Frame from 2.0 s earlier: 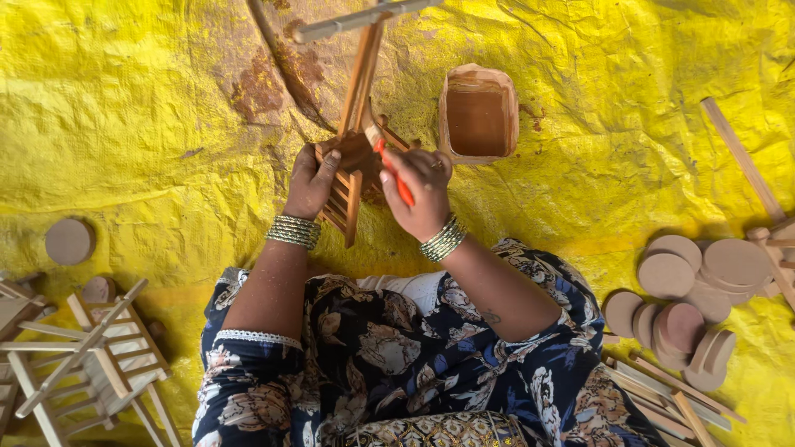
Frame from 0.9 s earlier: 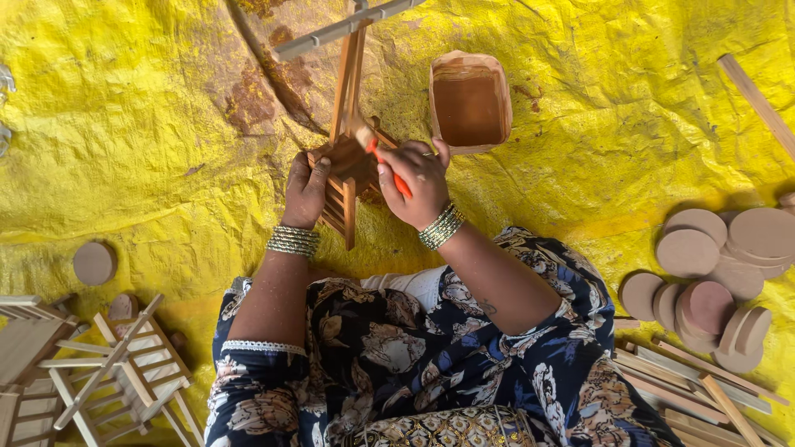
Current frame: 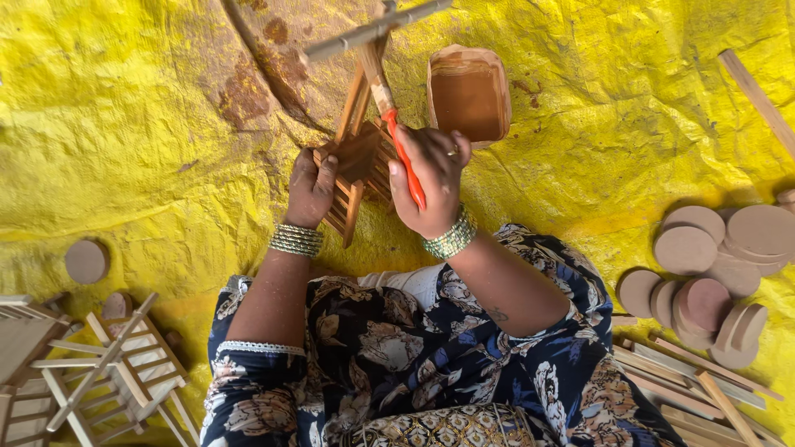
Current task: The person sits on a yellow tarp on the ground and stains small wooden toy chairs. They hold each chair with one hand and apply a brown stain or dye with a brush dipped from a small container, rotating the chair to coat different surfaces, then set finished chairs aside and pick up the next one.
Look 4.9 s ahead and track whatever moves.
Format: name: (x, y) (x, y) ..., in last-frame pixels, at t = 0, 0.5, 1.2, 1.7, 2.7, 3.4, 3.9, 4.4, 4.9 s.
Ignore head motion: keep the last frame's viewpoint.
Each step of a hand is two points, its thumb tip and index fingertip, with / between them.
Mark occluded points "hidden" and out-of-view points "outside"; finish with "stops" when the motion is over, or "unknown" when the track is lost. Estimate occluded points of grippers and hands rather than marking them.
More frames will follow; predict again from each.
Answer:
small wooden toy chair with T-shaped handle: (355, 147) (359, 148) (351, 148) (347, 146) (317, 141) (319, 142) (305, 148) stops
paintbrush with orange handle: (393, 124) (417, 107) (376, 154) (418, 122) (360, 161) (362, 160) (366, 166) (333, 201) (326, 228)
left hand: (331, 158)/(329, 153) (334, 158)/(328, 155) (326, 155)/(323, 155) (316, 153)/(311, 150) (268, 142)/(284, 141) (275, 149)/(283, 142) (271, 150)/(280, 149) (274, 154)/(271, 144) (272, 144)/(279, 138)
right hand: (396, 163)/(402, 129) (430, 141)/(428, 117) (398, 172)/(389, 160) (425, 135)/(423, 122) (372, 183)/(365, 166) (383, 191)/(377, 167) (386, 197)/(376, 170) (346, 223)/(337, 205) (350, 256)/(337, 237)

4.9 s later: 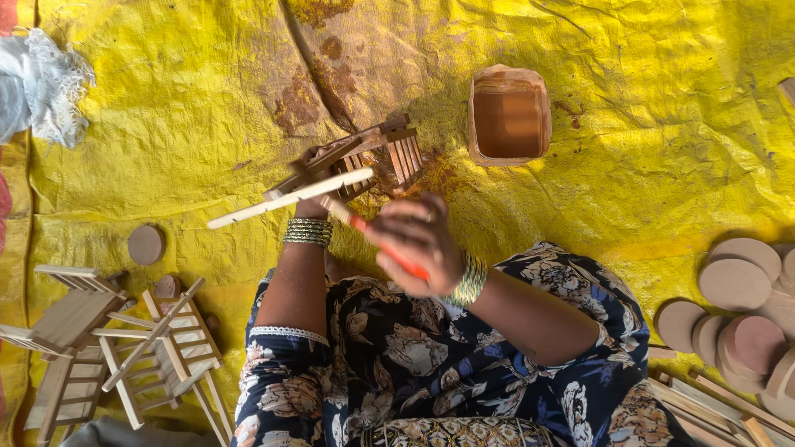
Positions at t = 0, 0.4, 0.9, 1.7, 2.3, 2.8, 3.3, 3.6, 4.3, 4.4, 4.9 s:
small wooden toy chair with T-shaped handle: (352, 156) (354, 159) (357, 152) (345, 152) (346, 150) (348, 154) (351, 164) (361, 159) (365, 162) (368, 156) (364, 148)
paintbrush with orange handle: (366, 228) (370, 225) (388, 180) (401, 179) (402, 159) (421, 156) (413, 174) (431, 172) (548, 127) (556, 126) (549, 146)
left hand: (319, 151)/(326, 146) (299, 143)/(329, 142) (312, 154)/(324, 143) (321, 152)/(320, 144) (317, 156)/(316, 150) (323, 149)/(314, 136) (336, 152)/(317, 131) (343, 155)/(326, 131) (344, 151)/(322, 131) (347, 150)/(324, 132) (342, 143)/(318, 132)
right hand: (386, 257)/(376, 238) (386, 253)/(374, 233) (434, 198)/(414, 187) (422, 180)/(409, 174) (425, 174)/(414, 161) (448, 159)/(433, 154) (436, 170)/(425, 170) (458, 166)/(447, 169) (572, 111)/(564, 114) (573, 109)/(566, 113) (565, 135)/(564, 132)

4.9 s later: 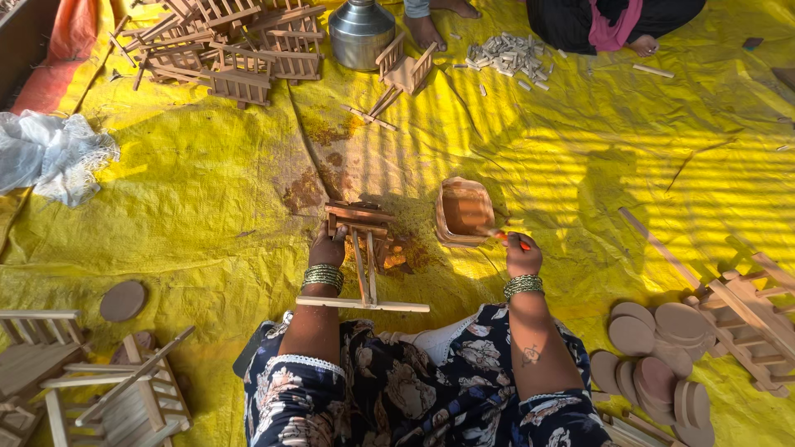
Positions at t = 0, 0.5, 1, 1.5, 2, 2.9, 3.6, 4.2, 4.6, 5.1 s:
small wooden toy chair with T-shaped handle: (361, 230) (366, 229) (352, 225) (351, 212) (336, 215) (345, 220) (348, 220) (347, 219) (343, 214) (339, 218)
paintbrush with orange handle: (499, 235) (507, 224) (493, 230) (436, 230) (419, 237) (400, 243) (404, 255) (408, 238) (402, 243) (396, 264)
left hand: (347, 223)/(324, 215) (349, 206)/(332, 220) (339, 210)/(327, 216) (357, 214)/(327, 198) (321, 204)/(302, 206) (339, 212)/(311, 207) (349, 214)/(320, 204) (344, 212)/(316, 202) (338, 208)/(312, 200) (331, 209)/(305, 206)
right hand: (510, 226)/(508, 226) (531, 225)/(522, 223) (522, 232)/(508, 231) (466, 227)/(450, 228) (448, 235)/(434, 233) (423, 242)/(414, 243) (432, 249)/(422, 249) (439, 238)/(428, 238) (430, 235)/(419, 237) (420, 253)/(409, 257)

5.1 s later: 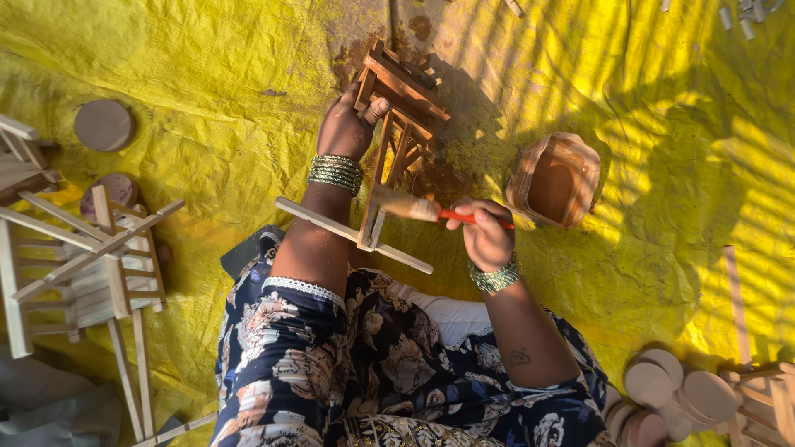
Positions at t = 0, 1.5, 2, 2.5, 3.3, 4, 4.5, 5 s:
paintbrush with orange handle: (443, 214) (467, 238) (456, 226) (463, 171) (523, 215) (532, 256) (558, 274) (591, 207)
left hand: (390, 102)/(357, 79) (390, 104)/(357, 84) (390, 104)/(355, 84) (391, 103)/(357, 84) (377, 92)/(361, 99) (388, 98)/(367, 99) (385, 102)/(366, 107) (382, 109)/(370, 101)
right hand: (481, 214)/(463, 212) (514, 240)/(491, 238) (497, 225)/(480, 224) (489, 184)/(476, 175) (580, 220)/(553, 216) (583, 263)/(555, 253) (603, 295)/(587, 273) (624, 246)/(607, 223)

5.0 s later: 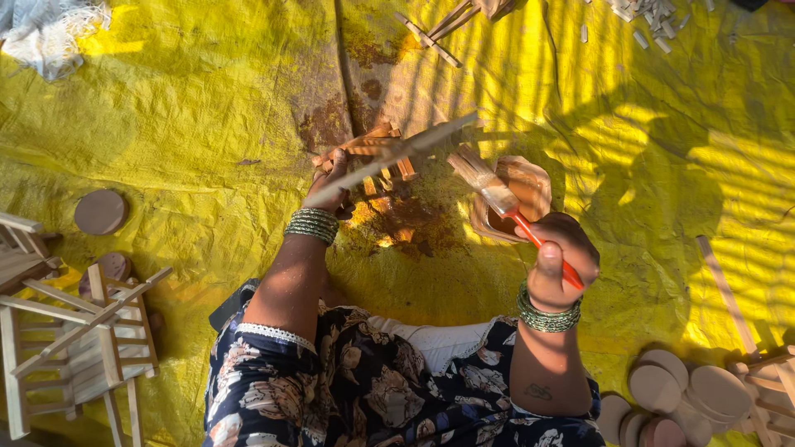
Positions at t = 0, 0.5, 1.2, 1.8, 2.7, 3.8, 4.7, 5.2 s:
small wooden toy chair with T-shaped handle: (373, 161) (380, 164) (390, 178) (411, 175) (431, 176) (404, 189) (389, 194) (385, 196)
paintbrush with orange handle: (514, 215) (504, 202) (513, 199) (530, 200) (533, 183) (521, 248) (498, 222) (556, 197)
left hand: (348, 163)/(338, 157) (364, 190)/(314, 153) (361, 164)/(361, 149) (389, 180)/(385, 174) (413, 195)/(408, 191) (418, 198)/(417, 185) (443, 221)/(441, 205) (430, 217)/(431, 201)
right hand: (545, 243)/(534, 226) (524, 235)/(516, 214) (526, 241)/(527, 216) (542, 231)/(538, 215) (557, 209)/(551, 197) (527, 272)/(531, 259) (494, 239)/(496, 219) (567, 218)/(572, 202)

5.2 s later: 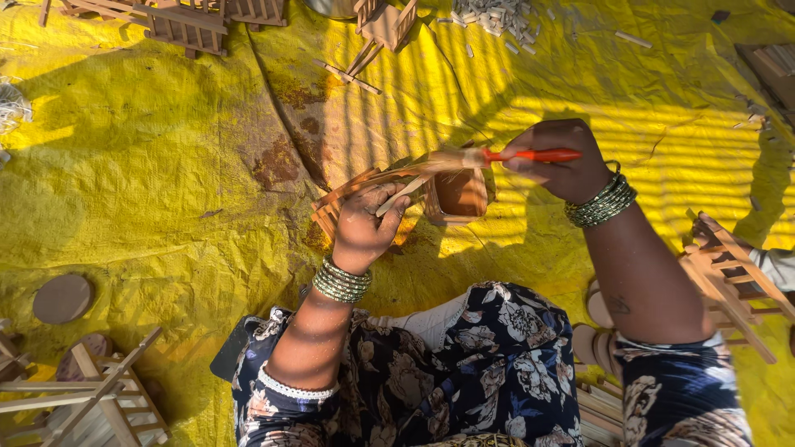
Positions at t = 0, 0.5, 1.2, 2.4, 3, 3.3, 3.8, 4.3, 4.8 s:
paintbrush with orange handle: (494, 156) (500, 155) (506, 156) (468, 209) (462, 184) (492, 165) (442, 201) (437, 188) (426, 238)
left hand: (405, 200)/(402, 188) (391, 191)/(387, 179) (400, 198)/(397, 186) (399, 199)/(398, 187) (418, 212)/(413, 197) (425, 214)/(419, 201) (351, 194)/(356, 174) (365, 222)/(342, 153) (358, 182)/(362, 166)
right hand: (507, 168)/(507, 156) (528, 162)/(520, 154) (529, 164)/(521, 159) (475, 236)/(466, 222) (462, 191)/(461, 182) (489, 169)/(490, 163) (469, 218)/(460, 204) (466, 200)/(445, 195) (454, 243)/(442, 237)

